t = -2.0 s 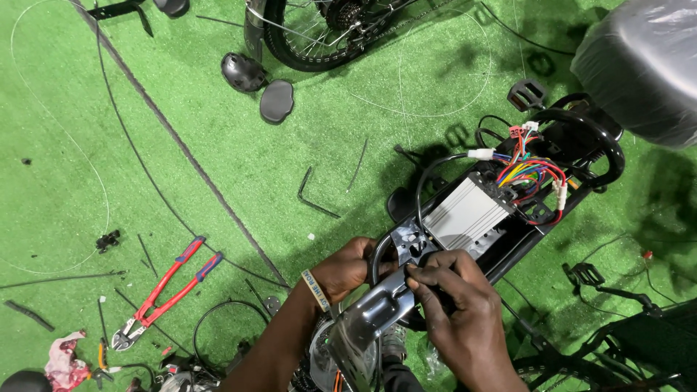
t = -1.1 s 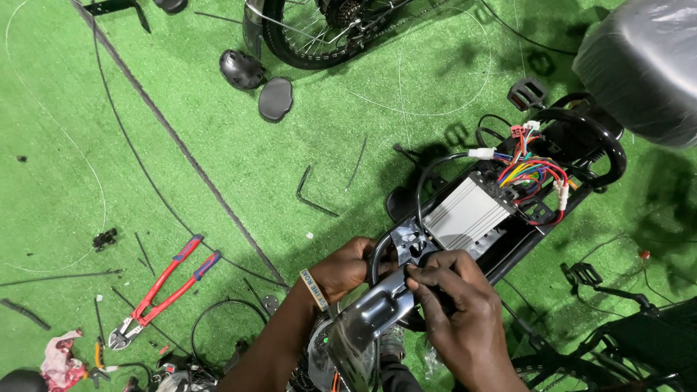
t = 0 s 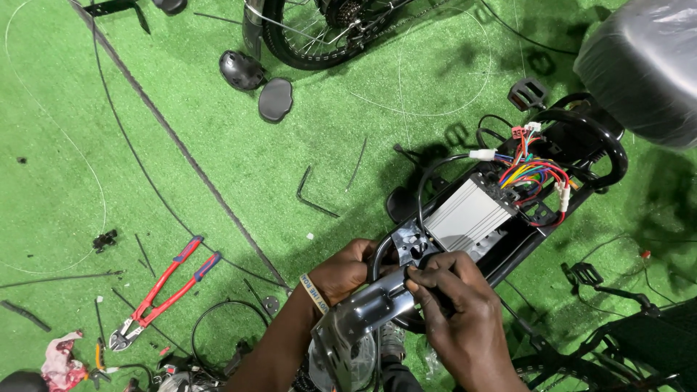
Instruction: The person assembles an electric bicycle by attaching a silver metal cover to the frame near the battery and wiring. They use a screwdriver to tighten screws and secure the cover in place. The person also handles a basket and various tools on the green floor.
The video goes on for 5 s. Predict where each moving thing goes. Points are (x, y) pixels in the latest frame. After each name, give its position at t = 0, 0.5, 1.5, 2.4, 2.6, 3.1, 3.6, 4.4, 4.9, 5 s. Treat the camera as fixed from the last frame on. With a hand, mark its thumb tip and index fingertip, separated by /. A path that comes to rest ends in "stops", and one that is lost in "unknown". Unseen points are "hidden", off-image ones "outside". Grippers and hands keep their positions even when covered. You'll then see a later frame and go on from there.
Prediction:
left hand: (384, 276)/(383, 255) (383, 277)/(383, 257) (387, 279)/(381, 256) (387, 276)/(381, 259) (385, 277)/(382, 257) (380, 284)/(387, 260) (378, 284)/(386, 263) (375, 284)/(384, 258) (371, 282)/(382, 258) (381, 281)/(386, 264)
right hand: (415, 293)/(410, 282) (413, 293)/(413, 287) (409, 294)/(412, 293) (410, 296)/(413, 294) (408, 295)/(415, 298) (410, 295)/(413, 293) stops

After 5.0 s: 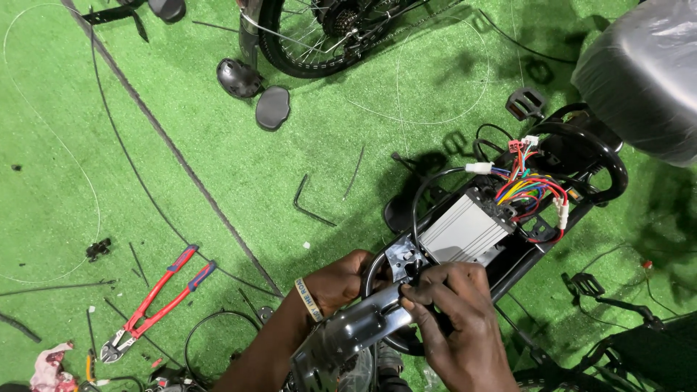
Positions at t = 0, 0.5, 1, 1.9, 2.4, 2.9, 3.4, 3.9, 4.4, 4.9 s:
L-shaped metal bracket: (346, 331) (347, 329) (346, 328) (352, 320) (351, 319) (351, 311) (359, 316) (362, 311) stops
left hand: (380, 292)/(385, 275) (361, 290)/(376, 263) (356, 292)/(382, 280) (373, 287)/(389, 271) (373, 292)/(382, 276) (371, 282)/(389, 264) (366, 270)/(364, 249) (391, 260)/(387, 233) stops
right hand: (406, 310)/(407, 303) (406, 307)/(408, 302) (405, 304)/(412, 306) (407, 299)/(412, 297) (407, 299)/(411, 295) (413, 288)/(412, 275) (411, 291)/(414, 269) (410, 288)/(410, 274) stops

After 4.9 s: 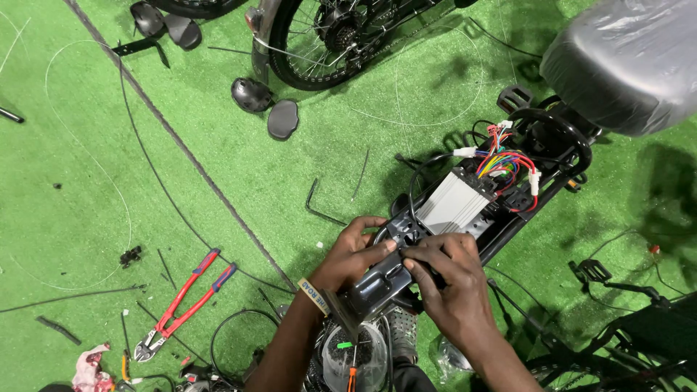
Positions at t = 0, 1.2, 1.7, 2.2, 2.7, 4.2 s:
L-shaped metal bracket: (364, 296) (349, 248) (354, 237) (321, 210) stops
left hand: (389, 247)/(385, 222) (323, 266)/(336, 224) (335, 251)/(343, 226) (319, 266)/(316, 254) (304, 356)/(285, 349) (335, 321)/(332, 324)
right hand: (408, 268)/(407, 256) (380, 291)/(390, 259) (383, 287)/(394, 252) (341, 270)/(341, 253) (333, 330)/(335, 331) (329, 317)/(331, 314)

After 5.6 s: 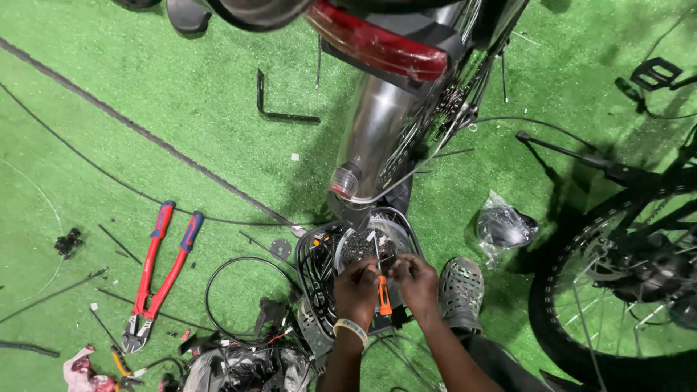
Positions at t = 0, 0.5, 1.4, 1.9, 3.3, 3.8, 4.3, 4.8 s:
L-shaped metal bracket: (387, 200) (387, 200) (284, 219) (351, 283) (365, 274) (352, 278) (330, 272) (336, 283)
small bolt: hidden (475, 322) outside outside hidden hidden hidden hidden
left hand: (373, 273)/(377, 263) (478, 350)/(480, 330) (644, 260)/(679, 58) (673, 247)/(660, 184) (673, 249)/outside outside/(642, 176) (556, 193)/(553, 168) (583, 206)/(584, 181)
right hand: (397, 265)/(396, 259) (466, 336)/(474, 306) outside outside outside outside (632, 277)/(576, 227) (568, 220)/(544, 209)

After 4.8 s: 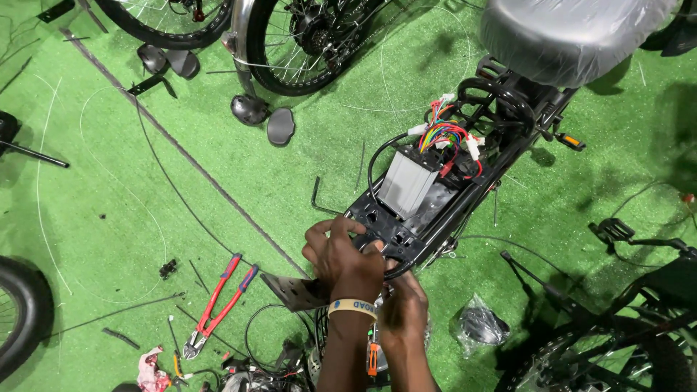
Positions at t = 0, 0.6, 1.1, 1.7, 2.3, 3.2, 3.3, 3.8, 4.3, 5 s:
right hand: (390, 267)/(385, 263) (387, 258)/(380, 259) (384, 261)/(380, 261) (382, 260)/(380, 260) (384, 261)/(377, 256) (386, 264)/(382, 262) (385, 264)/(378, 261) (388, 261)/(380, 256) (391, 262)/(383, 258) (385, 285)/(377, 260)

